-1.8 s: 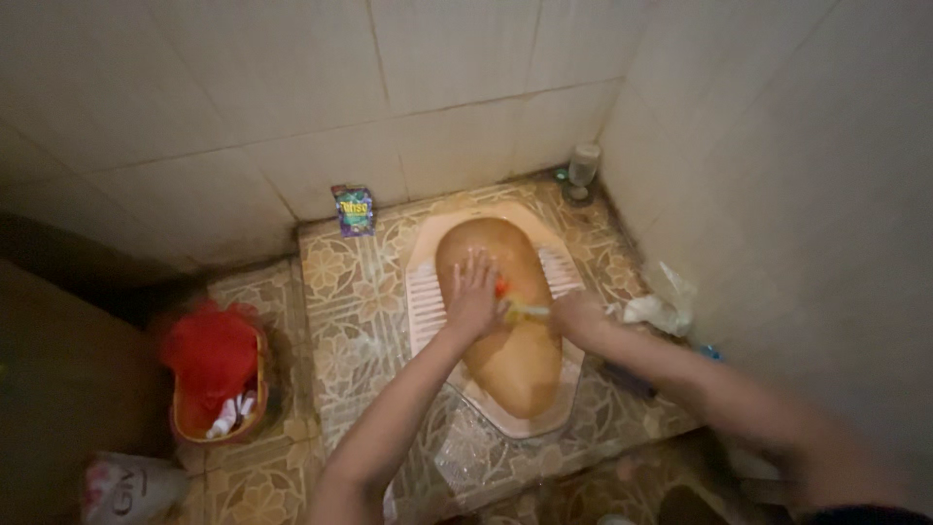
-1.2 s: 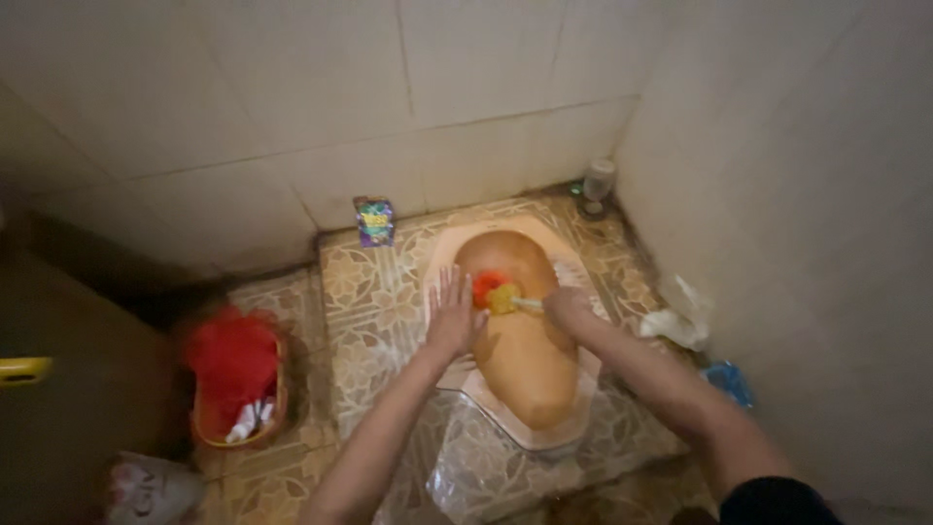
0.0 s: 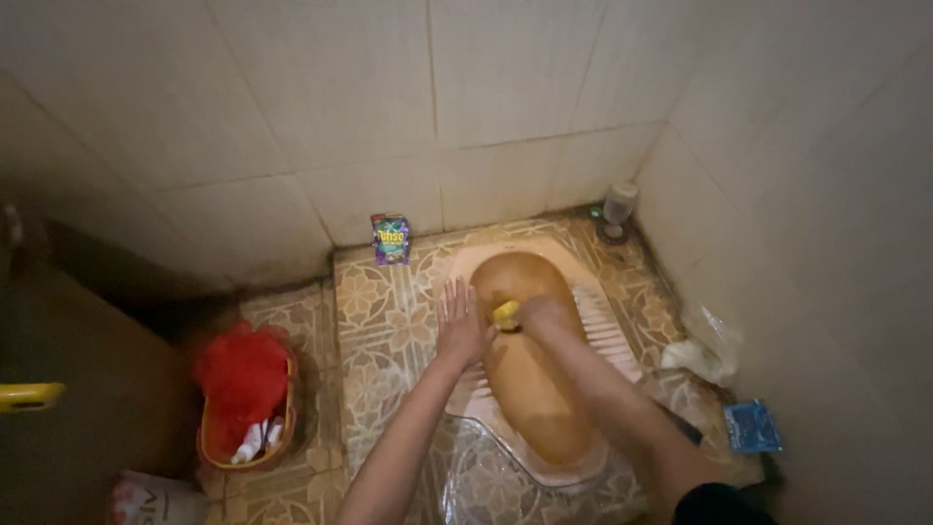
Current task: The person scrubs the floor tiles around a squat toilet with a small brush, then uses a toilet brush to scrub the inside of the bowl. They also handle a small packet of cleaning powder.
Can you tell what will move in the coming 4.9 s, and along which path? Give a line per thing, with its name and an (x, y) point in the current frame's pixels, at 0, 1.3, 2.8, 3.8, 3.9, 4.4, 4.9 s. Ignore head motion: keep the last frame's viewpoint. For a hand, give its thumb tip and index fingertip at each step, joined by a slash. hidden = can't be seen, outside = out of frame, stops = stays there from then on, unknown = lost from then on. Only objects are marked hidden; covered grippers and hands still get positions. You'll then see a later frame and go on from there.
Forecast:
left hand: (496, 328)/(466, 283) (510, 342)/(475, 290) (507, 333)/(468, 279) (503, 340)/(465, 280) stops
right hand: (519, 317)/(527, 312) (533, 303)/(537, 303) (527, 310)/(532, 311) (536, 297)/(542, 296) (534, 292)/(540, 290) (527, 298)/(536, 293) (533, 292)/(539, 289)

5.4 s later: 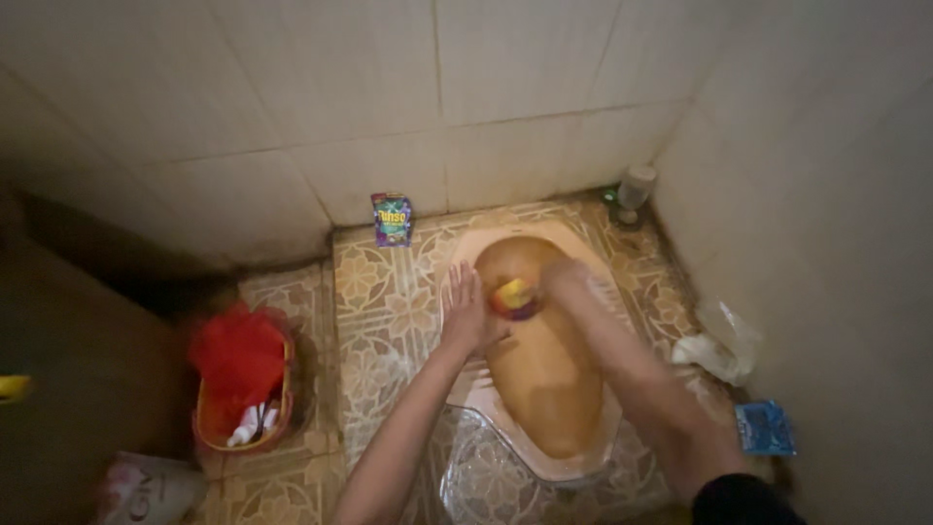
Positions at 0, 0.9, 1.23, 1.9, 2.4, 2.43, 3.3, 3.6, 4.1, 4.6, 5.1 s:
toilet brush with orange and yellow head: (516, 293) (539, 272) (537, 263) (504, 268) (520, 243) (503, 246) (585, 227) (531, 242) (554, 254) (589, 270) (544, 292)
left hand: (509, 337)/(471, 271) (508, 340)/(468, 268) (504, 342)/(466, 272) (516, 338)/(479, 269) (540, 333)/(507, 263) (542, 331)/(510, 262) (551, 337)/(517, 267) (560, 339)/(525, 269) (542, 333)/(506, 263) (512, 340)/(475, 271) (509, 337)/(471, 271)
right hand: (543, 287)/(547, 282) (624, 325)/(612, 307) (611, 329)/(612, 331) (563, 340)/(560, 328) (556, 316)/(557, 314) (549, 318)/(549, 320) (619, 296)/(624, 284) (594, 308)/(598, 290) (651, 303)/(645, 283) (679, 300)/(682, 296) (602, 269)/(604, 270)

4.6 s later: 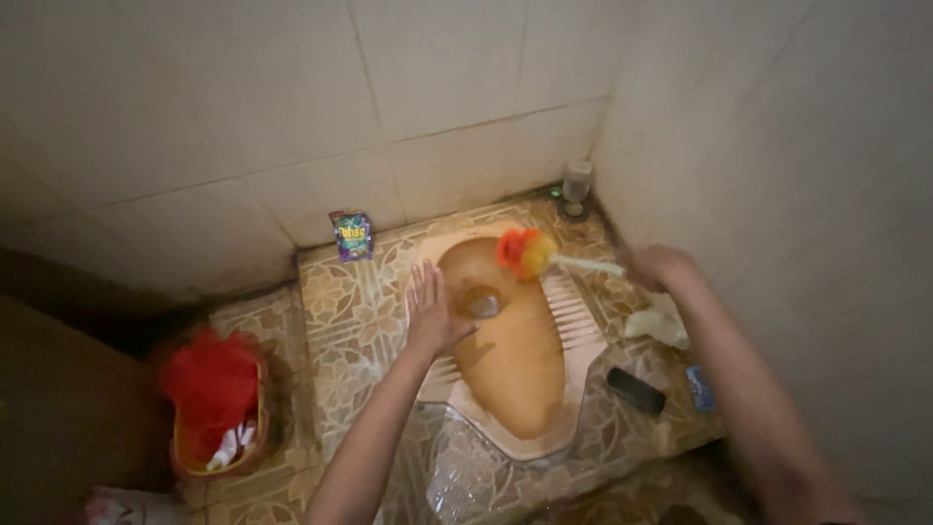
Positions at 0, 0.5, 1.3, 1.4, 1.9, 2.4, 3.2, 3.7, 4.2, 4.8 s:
toilet brush with orange and yellow head: (542, 257) (507, 284) (478, 301) (484, 298) (489, 300) (483, 300) (485, 303) (524, 229) (585, 223) (601, 201)
left hand: (475, 328)/(433, 266) (472, 326)/(430, 267) (460, 329)/(421, 271) (461, 330)/(422, 271) (469, 330)/(429, 270) (479, 331)/(439, 273) (482, 330)/(444, 271) (505, 309)/(465, 248) (582, 267)/(551, 203) (615, 228)/(587, 160)
right hand: (625, 274)/(628, 271) (556, 256)/(559, 256) (501, 293)/(503, 293) (504, 288)/(506, 287) (518, 278)/(521, 280) (516, 285)/(519, 285) (534, 305)/(538, 299) (614, 228)/(595, 215) (653, 172)/(656, 161) (649, 100)/(655, 83)

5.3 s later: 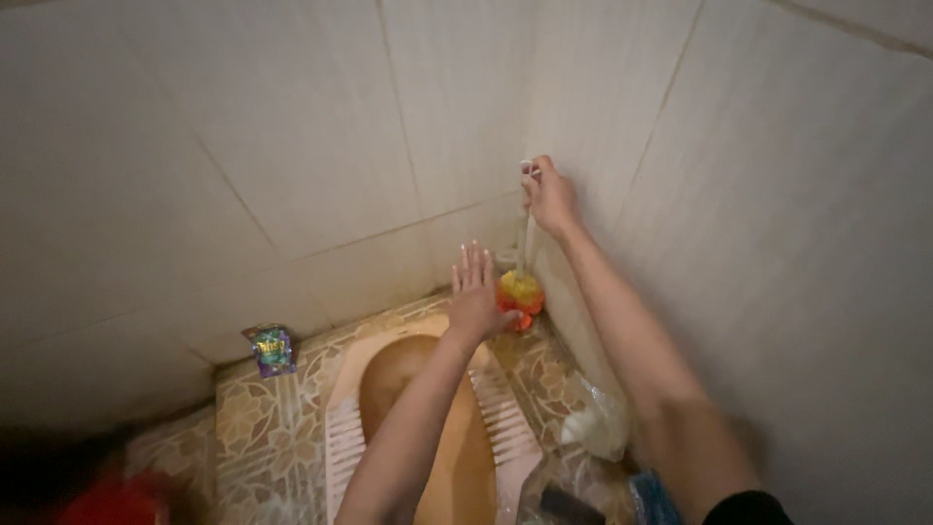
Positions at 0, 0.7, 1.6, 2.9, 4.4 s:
small black scrub brush: (570, 508) (570, 508) (570, 508) outside (582, 506)
left hand: (520, 317)/(484, 250) (517, 313)/(481, 250) (518, 347)/(483, 287) outside/(433, 485) outside
right hand: (527, 180)/(529, 170) (529, 178)/(538, 145) (503, 319)/(510, 272) outside outside/(573, 522)

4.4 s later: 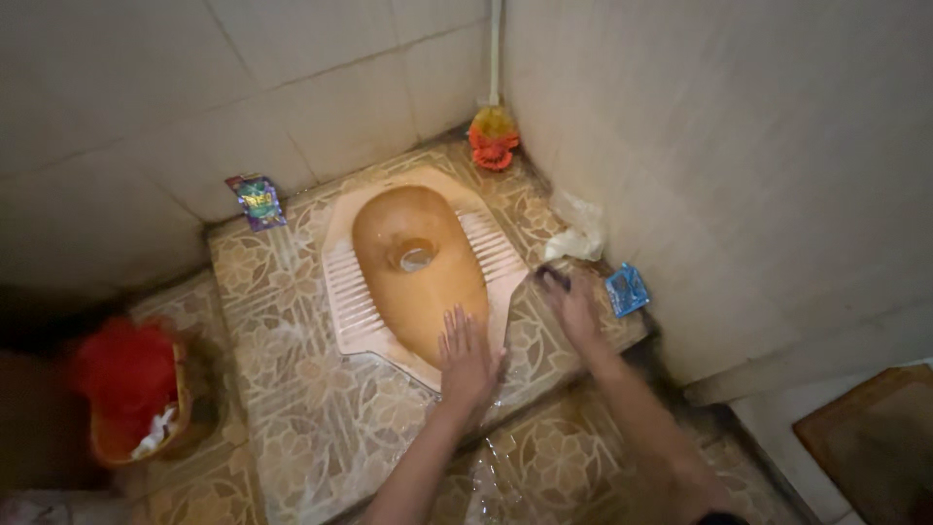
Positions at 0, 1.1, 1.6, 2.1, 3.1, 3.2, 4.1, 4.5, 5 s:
small black scrub brush: (554, 279) (528, 393) (525, 346) (577, 297) (626, 372) (628, 395) (587, 433) (549, 447) (616, 445)
left hand: (505, 353)/(473, 318) (525, 364)/(492, 326) (527, 361)/(497, 323) (528, 358)/(500, 320) (558, 391)/(528, 345) (560, 394)/(531, 347) (534, 438)/(519, 382) (537, 462)/(526, 399) (561, 461)/(552, 404)
right hand: (539, 293)/(547, 291) (530, 378)/(535, 361) (534, 333)/(527, 327) (548, 316)/(556, 315) (620, 385)/(628, 356) (622, 413)/(627, 383) (563, 453)/(566, 441) (543, 451)/(550, 438) (604, 459)/(611, 449)

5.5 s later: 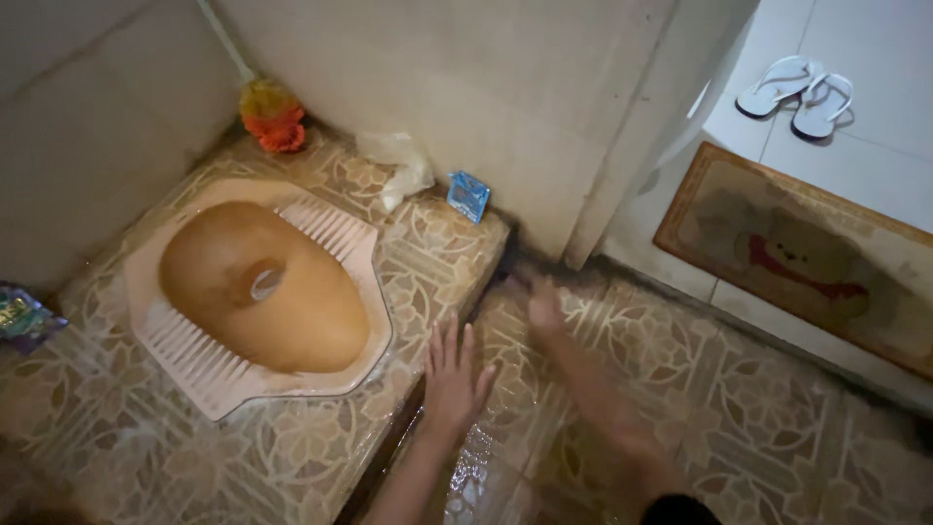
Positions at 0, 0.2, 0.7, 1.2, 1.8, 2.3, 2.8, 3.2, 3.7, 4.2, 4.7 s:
small black scrub brush: (522, 280) (508, 301) (632, 311) (497, 356) (497, 369) (497, 369) (497, 369) (497, 369) hidden hidden hidden
purple and green Rinso powder packet: (23, 316) (23, 316) (23, 316) (23, 316) (23, 316) (23, 316) (23, 316) (23, 316) (23, 316) (15, 318) outside
left hand: (492, 366)/(465, 324) (503, 365)/(477, 323) (530, 371)/(506, 328) (496, 402)/(459, 360) (353, 451)/(298, 408) (187, 513)/(109, 480) (54, 518)/outside (7, 487)/outside (9, 429)/outside (7, 409)/outside (10, 413)/outside
right hand: (509, 309)/(514, 289) (505, 315)/(507, 294) (602, 343)/(602, 326) (483, 380)/(484, 340) (358, 445)/(326, 402) (169, 514)/(141, 462) (51, 514)/(26, 460) (48, 424)/(27, 377) (58, 340)/(65, 309) (33, 338)/(47, 315) (33, 335)/(30, 319)

